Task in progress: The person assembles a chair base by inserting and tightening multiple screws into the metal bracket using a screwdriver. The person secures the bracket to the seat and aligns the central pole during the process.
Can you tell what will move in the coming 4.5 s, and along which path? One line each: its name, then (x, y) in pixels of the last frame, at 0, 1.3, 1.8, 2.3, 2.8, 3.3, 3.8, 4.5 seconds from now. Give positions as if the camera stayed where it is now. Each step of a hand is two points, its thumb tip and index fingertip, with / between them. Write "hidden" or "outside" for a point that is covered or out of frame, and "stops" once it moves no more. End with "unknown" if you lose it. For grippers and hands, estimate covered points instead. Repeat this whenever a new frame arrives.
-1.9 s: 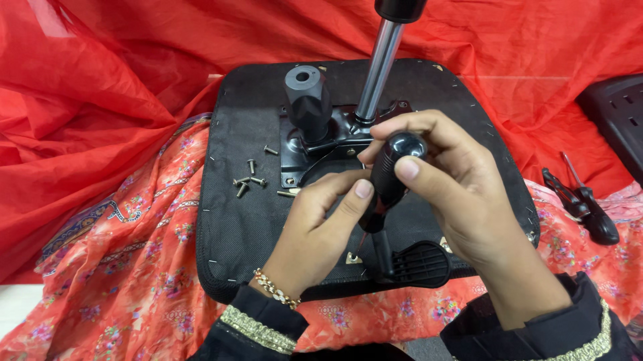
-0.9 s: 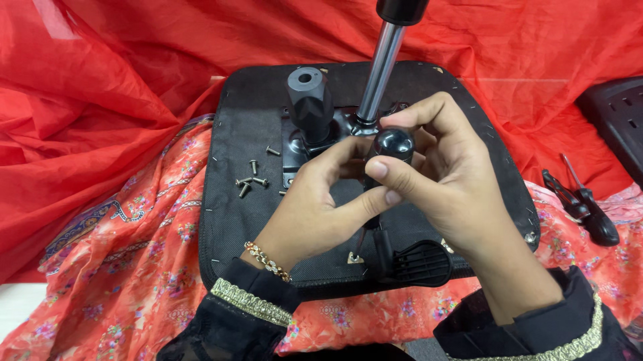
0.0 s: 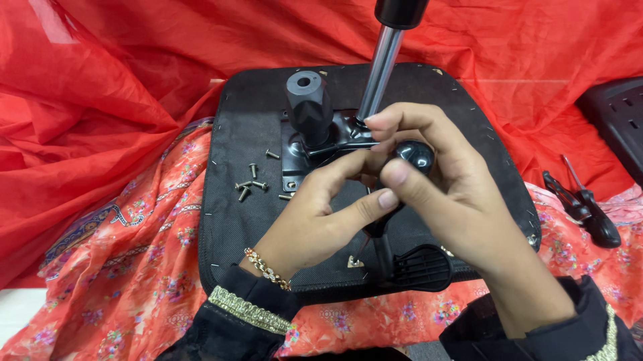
black-handled screwdriver: (394, 191) (399, 184) (407, 188) (396, 195) (395, 189) (388, 195) (393, 191) (402, 199)
left hand: (394, 199)/(400, 156) (408, 212)/(403, 169) (416, 227)/(409, 174) (371, 266)/(363, 232) (359, 266)/(352, 256) (360, 274)/(349, 259) (356, 266)/(354, 257) (367, 274)/(363, 254)
right hand: (388, 170)/(379, 127) (381, 182)/(400, 137) (381, 191)/(409, 156) (398, 185)/(395, 138) (415, 159)/(389, 121) (419, 178)/(384, 149) (390, 161)/(387, 134) (373, 192)/(416, 151)

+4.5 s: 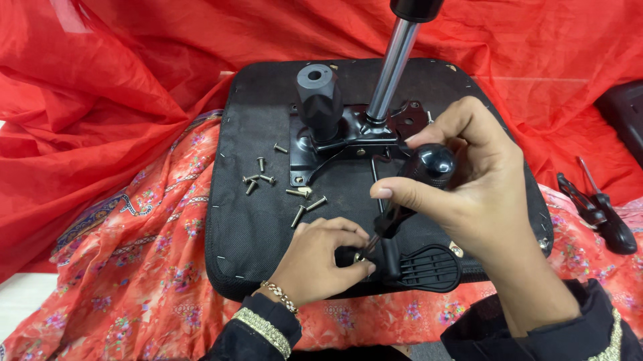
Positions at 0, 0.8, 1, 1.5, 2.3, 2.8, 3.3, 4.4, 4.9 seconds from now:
black-handled screwdriver: (407, 196) (398, 181) (394, 182) (405, 185) (412, 182) (403, 192) (418, 196) (406, 194) (416, 190)
left hand: (371, 271)/(368, 251) (406, 202)/(396, 167) (416, 214)/(393, 169) (403, 200)/(402, 161) (414, 204)/(401, 174) (388, 258)/(378, 226) (367, 259)/(358, 251) (254, 206)/(254, 189) (257, 193)/(245, 188)
right hand: (377, 188)/(421, 146) (416, 166)/(401, 117) (403, 174)/(404, 124) (461, 141)/(431, 117) (402, 169)/(437, 141) (429, 167)/(408, 139) (392, 169)/(440, 146) (380, 178)/(425, 148) (390, 161)/(425, 152)

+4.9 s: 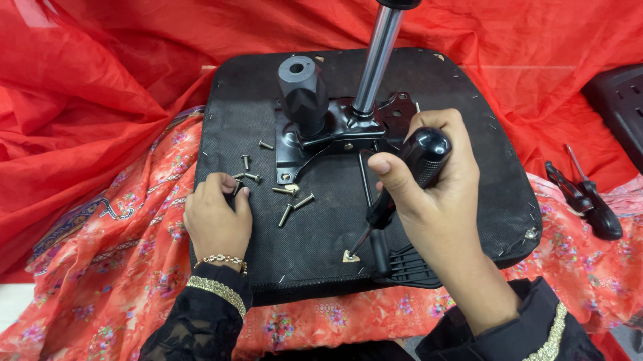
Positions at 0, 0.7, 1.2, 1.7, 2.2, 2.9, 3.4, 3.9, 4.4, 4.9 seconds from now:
black-handled screwdriver: (400, 185) (419, 182) (525, 134) (552, 112) (546, 105) (551, 102) (552, 96) (540, 91) (548, 84) (552, 78)
silver screw: (237, 187) (241, 174) (447, 131) (534, 105) (542, 110) (511, 131) (512, 127) (513, 131) (511, 130) (507, 132)
left hand: (244, 191)/(230, 186) (231, 182)/(233, 170) (379, 156)/(384, 146) (435, 141)/(432, 130) (442, 147)/(442, 133) (434, 161)/(429, 153) (430, 158)/(427, 147) (434, 161)/(429, 149) (433, 159)/(426, 145) (430, 161)/(424, 151)
right hand: (373, 156)/(409, 146) (411, 149)/(430, 140) (597, 79)/(564, 108) (588, 82)/(588, 86) (579, 69)/(585, 73) (582, 64)/(584, 68) (588, 60)/(592, 61) (563, 65)/(577, 43) (556, 64)/(587, 30) (550, 65)/(588, 25)

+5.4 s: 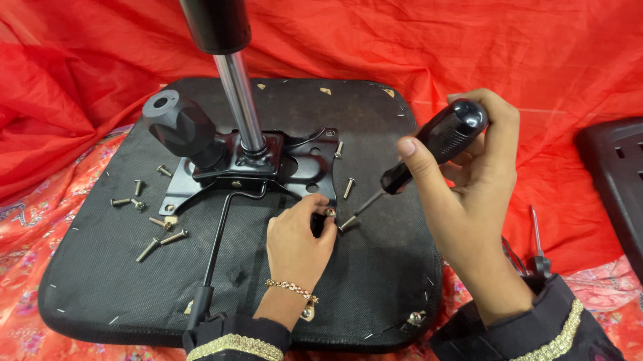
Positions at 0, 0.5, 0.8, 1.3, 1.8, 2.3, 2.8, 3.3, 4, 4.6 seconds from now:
black-handled screwdriver: (415, 160) (421, 158) (408, 161) (398, 157) (397, 157) (398, 157) (383, 146) (360, 141) (350, 141) (340, 142)
right hand: (405, 140)/(458, 106) (434, 130)/(480, 103) (415, 137)/(458, 113) (399, 136)/(444, 107) (393, 136)/(438, 96) (393, 138)/(440, 105) (382, 124)/(398, 76) (333, 139)/(357, 85) (349, 137)/(347, 66) (344, 135)/(344, 68)

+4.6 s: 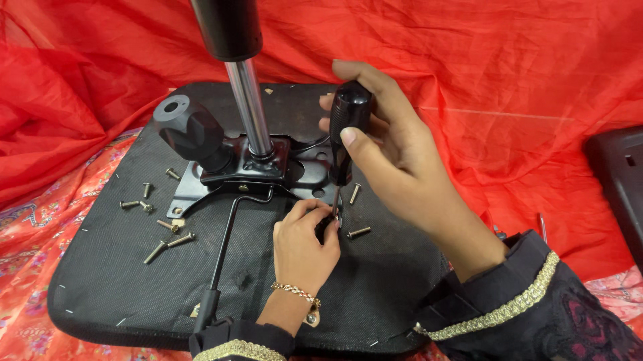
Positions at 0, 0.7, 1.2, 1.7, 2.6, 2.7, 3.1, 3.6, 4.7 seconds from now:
right hand: (349, 138)/(349, 73) (314, 156)/(329, 77) (316, 149)/(335, 74) (328, 142)/(338, 69) (329, 152)/(327, 84) (329, 147)/(334, 80) (313, 146)/(336, 97) (314, 156)/(342, 102) (321, 151)/(336, 92)

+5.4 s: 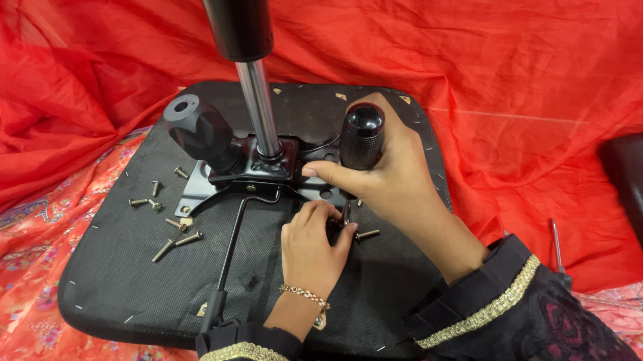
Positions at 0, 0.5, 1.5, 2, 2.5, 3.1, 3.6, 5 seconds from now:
black-handled screwdriver: (357, 157) (348, 147) (352, 154) (356, 155) (351, 154) (352, 153) (355, 147) (350, 155)
left hand: (351, 226)/(336, 221) (340, 221)/(338, 216) (362, 187)/(346, 170) (364, 183)/(346, 163) (362, 182)/(338, 156) (368, 186)/(351, 162) (362, 180)/(347, 158) (364, 180)/(348, 169)
right hand: (310, 172)/(348, 131) (331, 142)/(338, 108) (356, 147)/(342, 94) (336, 160)/(349, 117) (345, 170)/(356, 120) (334, 167)/(350, 124) (344, 165)/(350, 129) (334, 178)/(356, 159)

